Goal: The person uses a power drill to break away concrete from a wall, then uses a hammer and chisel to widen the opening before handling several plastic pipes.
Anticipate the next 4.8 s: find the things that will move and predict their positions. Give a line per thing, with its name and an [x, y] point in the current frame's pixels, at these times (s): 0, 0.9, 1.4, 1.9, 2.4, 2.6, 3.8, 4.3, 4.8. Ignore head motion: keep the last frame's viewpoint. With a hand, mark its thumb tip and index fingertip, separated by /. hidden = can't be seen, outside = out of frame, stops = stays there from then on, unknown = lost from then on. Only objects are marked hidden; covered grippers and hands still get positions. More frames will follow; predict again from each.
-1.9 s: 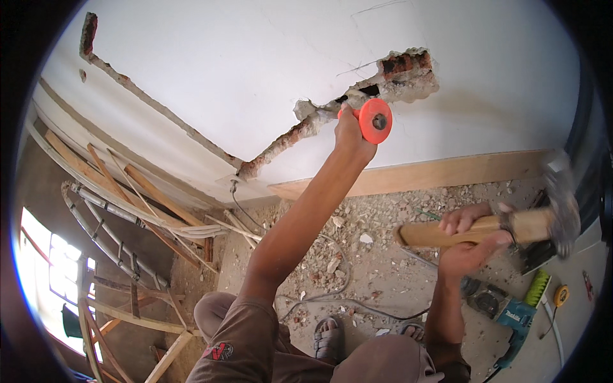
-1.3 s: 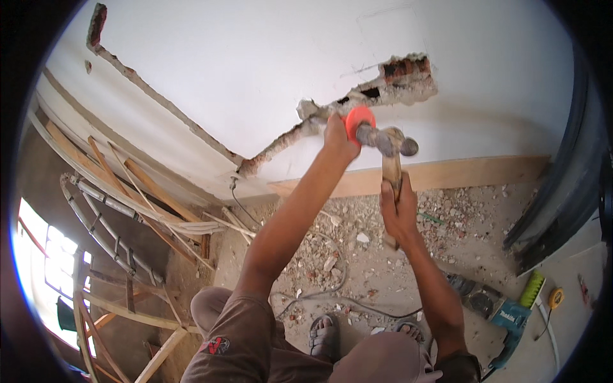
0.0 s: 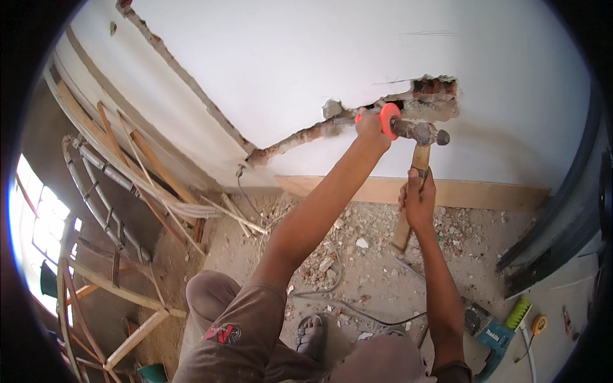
chisel with orange handle: [374, 120] [372, 120] [314, 190] [320, 158] [272, 236] [301, 284] [342, 319] [344, 323] [332, 267]
hammer with wooden handle: [419, 168] [450, 174] [376, 263] [356, 319] [372, 312] [379, 314] [389, 313] [391, 317] [384, 311]
left hand: [366, 104]/[381, 108] [358, 107]/[373, 109] [316, 178]/[321, 190] [327, 153]/[327, 163] [268, 227]/[276, 236] [303, 277]/[307, 284] [343, 317]/[349, 320] [339, 314]/[342, 326] [336, 255]/[331, 279]
right hand: [415, 173]/[410, 176] [439, 171]/[432, 169] [371, 268]/[371, 269] [346, 323]/[354, 321] [362, 317]/[370, 313] [366, 316]/[372, 313] [383, 327]/[394, 317] [383, 328]/[397, 326] [380, 325]/[392, 321]

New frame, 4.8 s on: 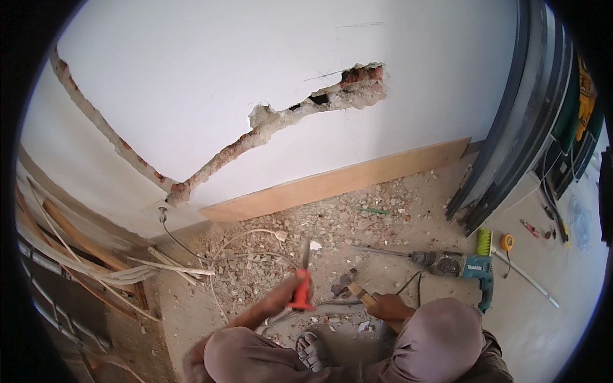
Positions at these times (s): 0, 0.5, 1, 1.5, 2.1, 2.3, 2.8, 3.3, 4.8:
chisel with orange handle: [303, 280] [348, 132] [372, 120] [352, 121] [368, 129] [408, 156] [377, 224] [381, 240] [264, 299]
hammer with wooden handle: [364, 297] [354, 297] [355, 298] [361, 301] [366, 302] [367, 304] [366, 312] [368, 317] [357, 308]
left hand: [302, 267]/[307, 291] [320, 130]/[335, 129] [344, 120]/[361, 118] [334, 124]/[347, 120] [357, 123]/[372, 123] [400, 143]/[412, 146] [379, 240]/[374, 233] [368, 250]/[369, 249] [244, 314]/[250, 302]
right hand: [368, 311]/[375, 302] [363, 309]/[369, 305] [363, 311]/[371, 304] [366, 311]/[366, 307] [366, 312]/[366, 308] [364, 313]/[364, 308] stops

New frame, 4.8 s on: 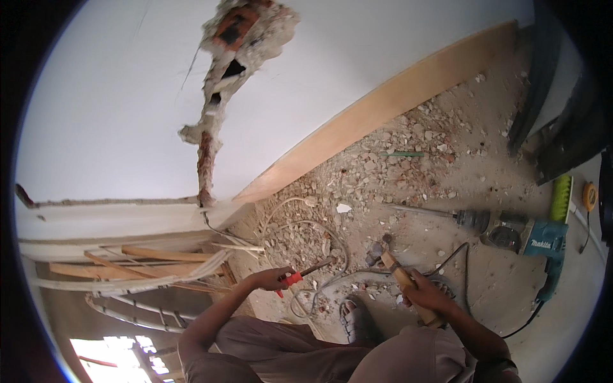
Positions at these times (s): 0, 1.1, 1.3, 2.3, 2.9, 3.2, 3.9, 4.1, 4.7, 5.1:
chisel with orange handle: [295, 278] [325, 291] [321, 287] [329, 268] [320, 282] [309, 290] stops
hammer with wooden handle: [400, 276] [394, 261] stops
green marker: [406, 154] [400, 169] [552, 178] hidden [576, 168] stops
left hand: [288, 288]/[295, 273] [320, 291]/[327, 275] [323, 290]/[328, 273] [331, 270]/[343, 255] [322, 275]/[323, 265] [327, 268]/[333, 259] [340, 335]/[344, 314] [309, 290]/[315, 288] [267, 246]/[269, 249] [263, 245]/[262, 251]
right hand: [404, 288]/[402, 275] [425, 170]/[419, 154] [543, 199]/[551, 184] [552, 193]/[557, 184] [544, 258]/[546, 258] [493, 244]/[499, 237] [419, 198]/[426, 186] [361, 194]/[358, 177] [424, 251]/[429, 232] [470, 249]/[466, 234]

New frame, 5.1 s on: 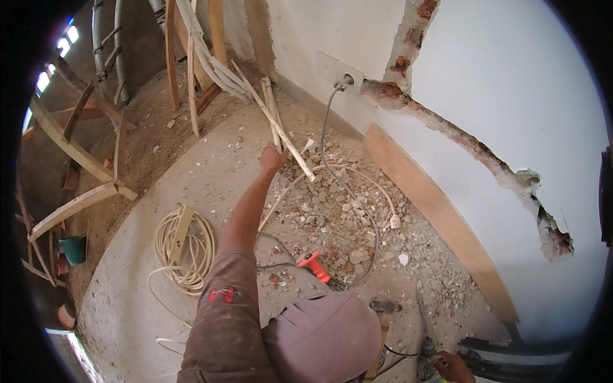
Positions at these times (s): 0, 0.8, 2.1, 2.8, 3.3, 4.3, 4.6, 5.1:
single white plastic pipe: hidden [248, 199] [273, 250] [423, 290] [421, 283] [407, 269] [408, 264] [416, 243]
tied pair of white plastic pipes: [273, 115] [264, 193] [320, 235] [449, 316] [472, 312] [448, 311] [443, 311] [437, 314]
left hand: [283, 148]/[272, 146] [219, 256]/[217, 253] [276, 278]/[263, 249] [397, 293]/[374, 301] [409, 292]/[400, 280] [379, 281]/[381, 271] [389, 266]/[396, 260] [407, 249]/[406, 255]
right hand: [436, 361]/[436, 352] [445, 338]/[446, 331] [431, 326]/[433, 318] [465, 303]/[459, 298] [484, 305]/[471, 299] [470, 291]/[463, 285] [471, 294]/[460, 286] [480, 309]/[469, 299]

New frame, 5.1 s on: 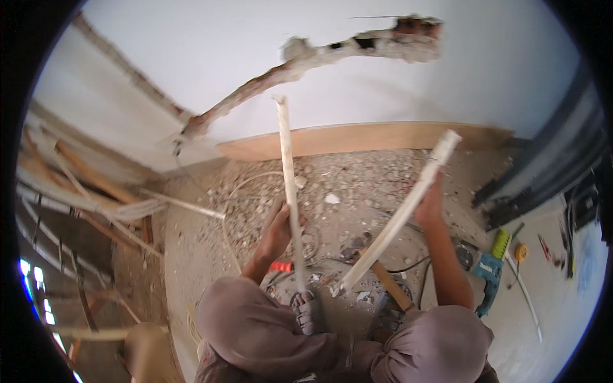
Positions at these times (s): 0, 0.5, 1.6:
single white plastic pipe: [290, 191] [275, 218] [274, 212]
tied pair of white plastic pipes: [404, 213] [398, 230] [397, 233]
left hand: [285, 203]/[296, 205] [243, 203]/[247, 201] [247, 205]/[246, 200]
right hand: [441, 169]/[422, 172] [440, 191]/[437, 186] [384, 251]/[377, 257]

